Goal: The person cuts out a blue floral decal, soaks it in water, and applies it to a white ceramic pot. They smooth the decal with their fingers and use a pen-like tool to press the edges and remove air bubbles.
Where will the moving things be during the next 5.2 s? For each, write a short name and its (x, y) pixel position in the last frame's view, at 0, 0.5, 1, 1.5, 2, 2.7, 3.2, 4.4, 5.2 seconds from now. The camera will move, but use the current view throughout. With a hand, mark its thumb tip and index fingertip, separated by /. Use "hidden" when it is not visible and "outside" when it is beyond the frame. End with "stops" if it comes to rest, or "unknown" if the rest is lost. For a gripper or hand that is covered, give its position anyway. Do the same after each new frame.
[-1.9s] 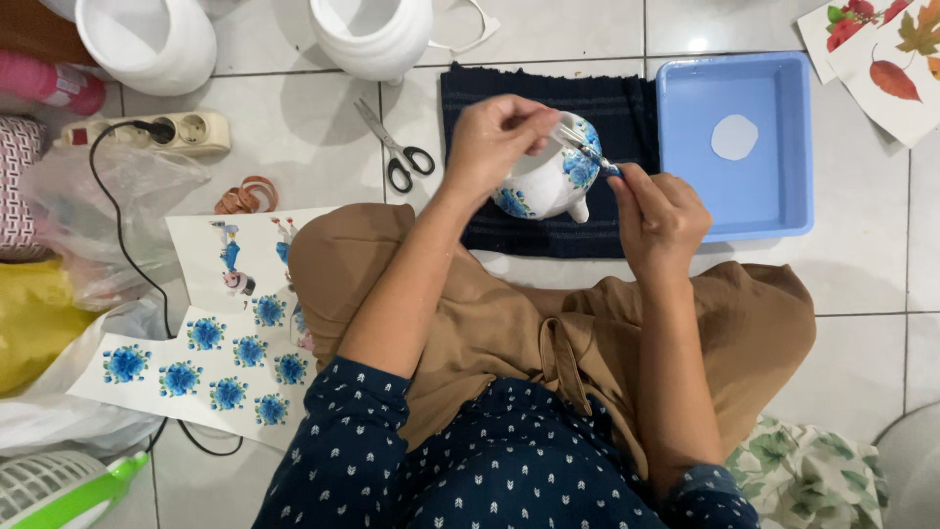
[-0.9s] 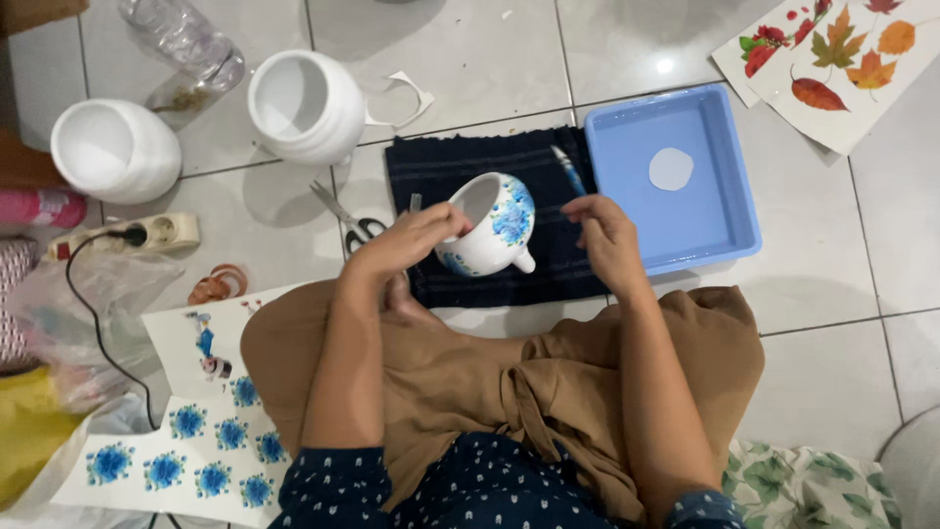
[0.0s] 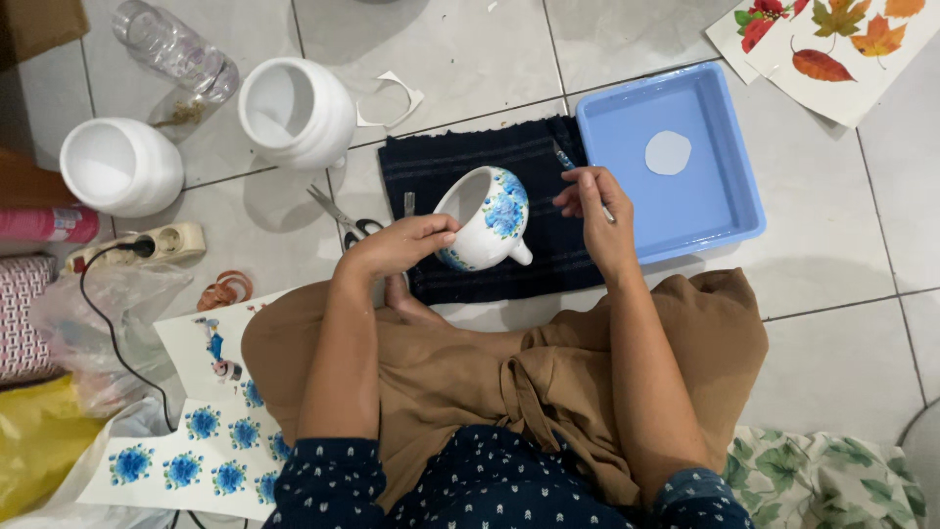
white footed ceramic pot with blue flowers: (482, 219) (500, 192) (507, 187) (514, 185) (496, 202) (497, 205) (485, 211) (498, 203) (497, 204)
blue pen-like craft knife: (583, 181) (587, 190) (573, 205) (570, 206) (554, 220) (592, 211) (611, 227) (561, 221) (552, 233)
blue floral decal: (505, 207) (531, 162) (540, 154) (537, 167) (533, 180) (534, 185) (517, 193) stops
left hand: (453, 239)/(464, 240) (483, 174)/(490, 165) (492, 175)/(488, 164) (490, 178)/(490, 170) (479, 183)/(470, 193) (472, 188)/(489, 182) (474, 197)/(467, 203) (471, 193)/(492, 176) (484, 192)/(496, 188)
right hand: (582, 174)/(563, 183) (563, 202)/(575, 191) (539, 224)/(566, 205) (545, 221)/(567, 209) (522, 242)/(549, 223) (612, 211)/(596, 188) (595, 201)/(597, 214) (532, 219)/(549, 198) (531, 224)/(541, 208)

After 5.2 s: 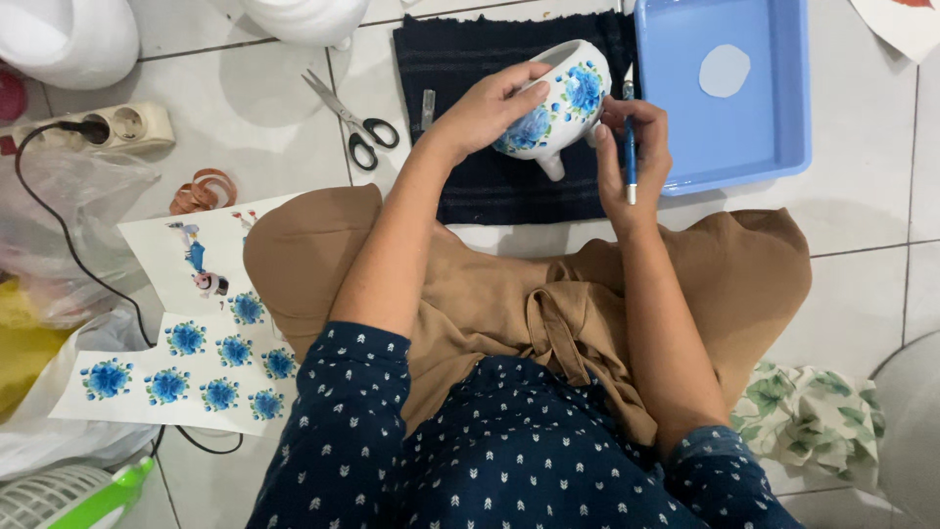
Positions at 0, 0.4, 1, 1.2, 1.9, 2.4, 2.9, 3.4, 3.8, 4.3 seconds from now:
blue pen-like craft knife: (629, 140) (658, 136) (627, 87) (614, 90) (630, 104) (632, 98) (618, 134) (600, 166) (607, 175) (611, 176)
right hand: (606, 127)/(619, 108) (644, 116)/(648, 91) (585, 69)/(591, 80) (573, 75)/(579, 83) (588, 85)/(593, 94) (586, 84)/(591, 91) (577, 105)/(592, 119) (575, 123)/(585, 141) (581, 132)/(592, 143) (582, 134)/(598, 149)

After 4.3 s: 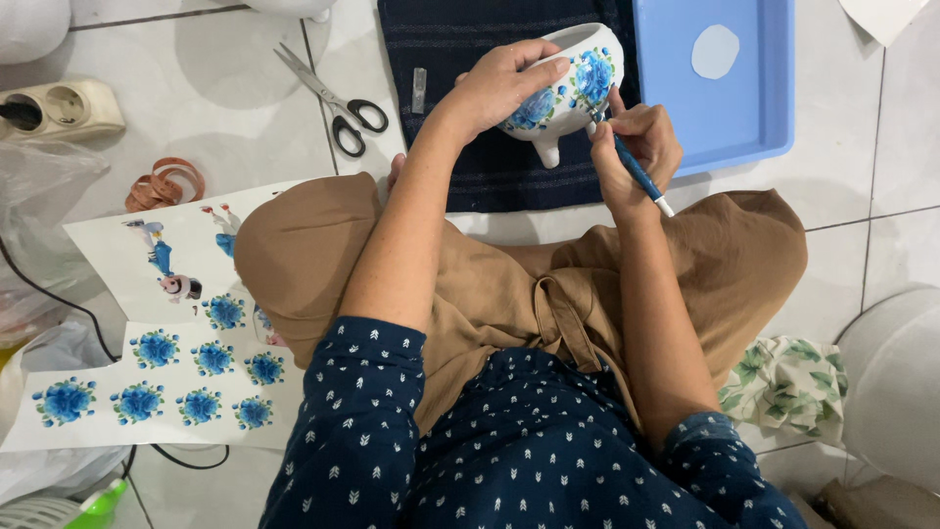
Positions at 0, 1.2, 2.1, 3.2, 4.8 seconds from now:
white footed ceramic pot with blue flowers: (562, 84) (564, 83) (564, 83) (563, 85) (549, 66)
blue pen-like craft knife: (632, 165) (603, 173) (602, 178) (611, 177) outside
left hand: (566, 61)/(569, 77) (564, 70)/(562, 82) (563, 70)/(560, 82) (563, 77)/(567, 77) (556, 71)/(551, 65)
right hand: (603, 121)/(617, 136) (587, 128)/(596, 145) (590, 139)/(594, 153) (589, 141)/(600, 141) outside

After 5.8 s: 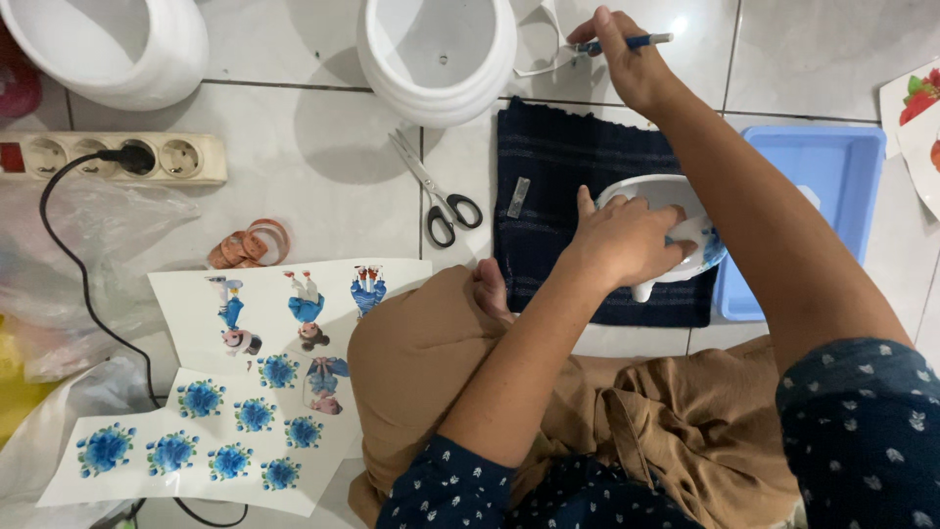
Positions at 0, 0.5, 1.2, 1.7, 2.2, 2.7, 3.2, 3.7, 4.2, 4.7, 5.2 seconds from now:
white footed ceramic pot with blue flowers: (661, 229) (671, 229) (697, 253) (687, 253) (680, 247) (686, 257) (693, 256) (699, 249) (706, 253) stops
blue pen-like craft knife: (620, 44) (737, 121) (677, 140) stops
blue floral decal: (711, 245) (716, 243) (715, 260) (710, 265) (719, 270) (727, 275) (739, 277) (751, 290) (788, 261) (713, 237) (744, 242)
left hand: (693, 241)/(676, 229) (682, 231)/(695, 213) (711, 238)/(697, 240) (699, 220)/(682, 240) (668, 223)/(695, 230) (709, 256)/(705, 229) (716, 248)/(715, 236) (710, 242)/(716, 223) (697, 245)/(706, 220) (694, 238)/(698, 220) (702, 243)/(704, 220)
right hand: (608, 14)/(574, 39) (700, 107)/(696, 107) (756, 249)/(765, 256) (731, 233)/(706, 240) (723, 249)/(715, 239) (729, 243)/(731, 234) (735, 266)/(733, 249) (755, 286)/(754, 271) (808, 243)/(804, 234) (726, 220)/(726, 221) (770, 229)/(771, 229)

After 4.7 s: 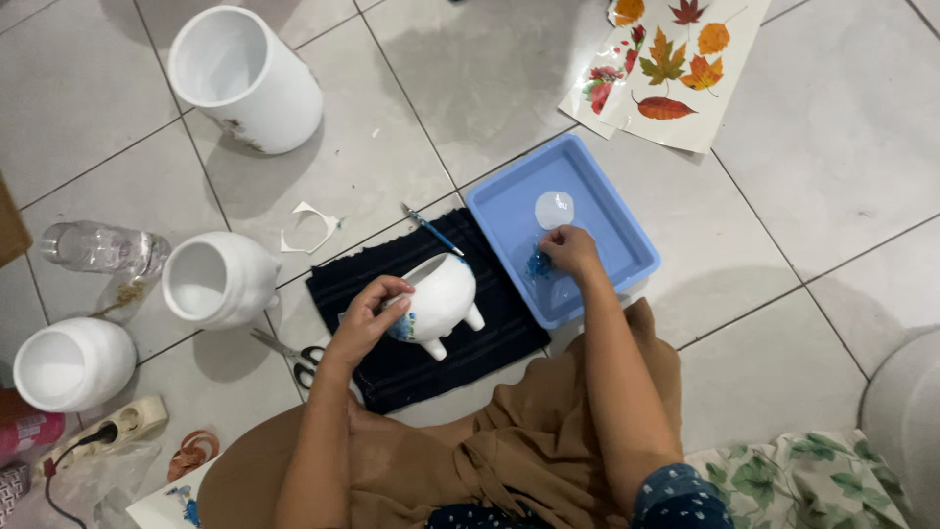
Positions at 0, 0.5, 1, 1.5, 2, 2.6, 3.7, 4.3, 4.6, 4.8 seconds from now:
white footed ceramic pot with blue flowers: (433, 298) (432, 303) (432, 310) (417, 312) (414, 316) (404, 317) (409, 313) stops
blue floral decal: (540, 263) (546, 258) (492, 296) (433, 311) (421, 308) (429, 292) (419, 303) (427, 298) (433, 310) (432, 304)
left hand: (410, 302)/(412, 288) (415, 303)/(414, 286) (411, 298)/(422, 295) (400, 298)/(414, 298) (404, 306)/(418, 289) (381, 300)/(411, 300) (406, 298)/(403, 312) (396, 292)/(397, 308) (387, 295)/(416, 296) (387, 300)/(415, 294)
right hand: (538, 247)/(543, 245) (553, 239)/(559, 237) (489, 284)/(490, 277) (422, 293)/(421, 285) (405, 291)/(401, 288) (426, 321)/(429, 276) (441, 330)/(442, 291) (422, 356)/(436, 305) (428, 354)/(436, 311) (426, 349)/(433, 306)

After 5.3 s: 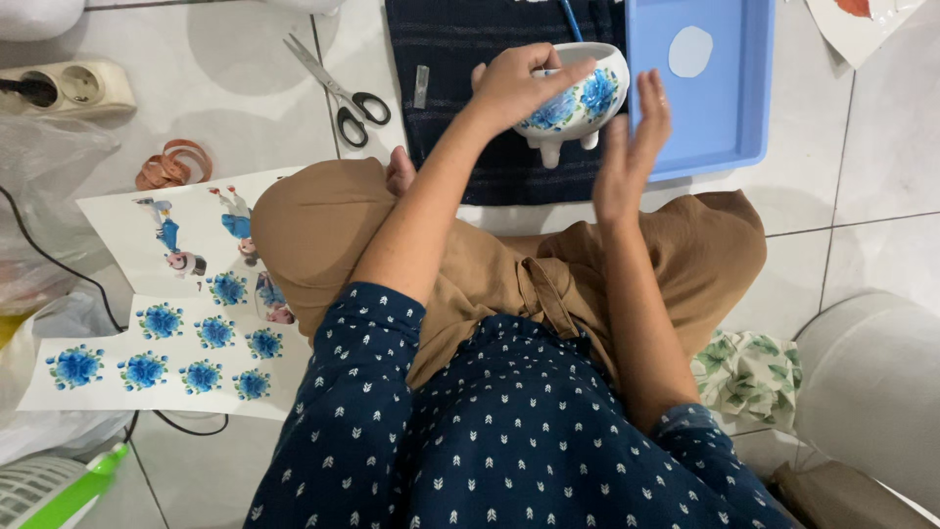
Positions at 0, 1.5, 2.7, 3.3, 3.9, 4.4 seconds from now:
left hand: (587, 68)/(552, 89) (590, 82)/(556, 94) (594, 78)/(554, 95) (593, 81)/(550, 96) (594, 71)/(564, 93) (596, 67)/(576, 91)
right hand: (617, 120)/(636, 78) (624, 66)/(624, 73) (614, 72)/(617, 76) (608, 79)/(613, 69) (638, 94)/(636, 75) (586, 138)/(621, 86)

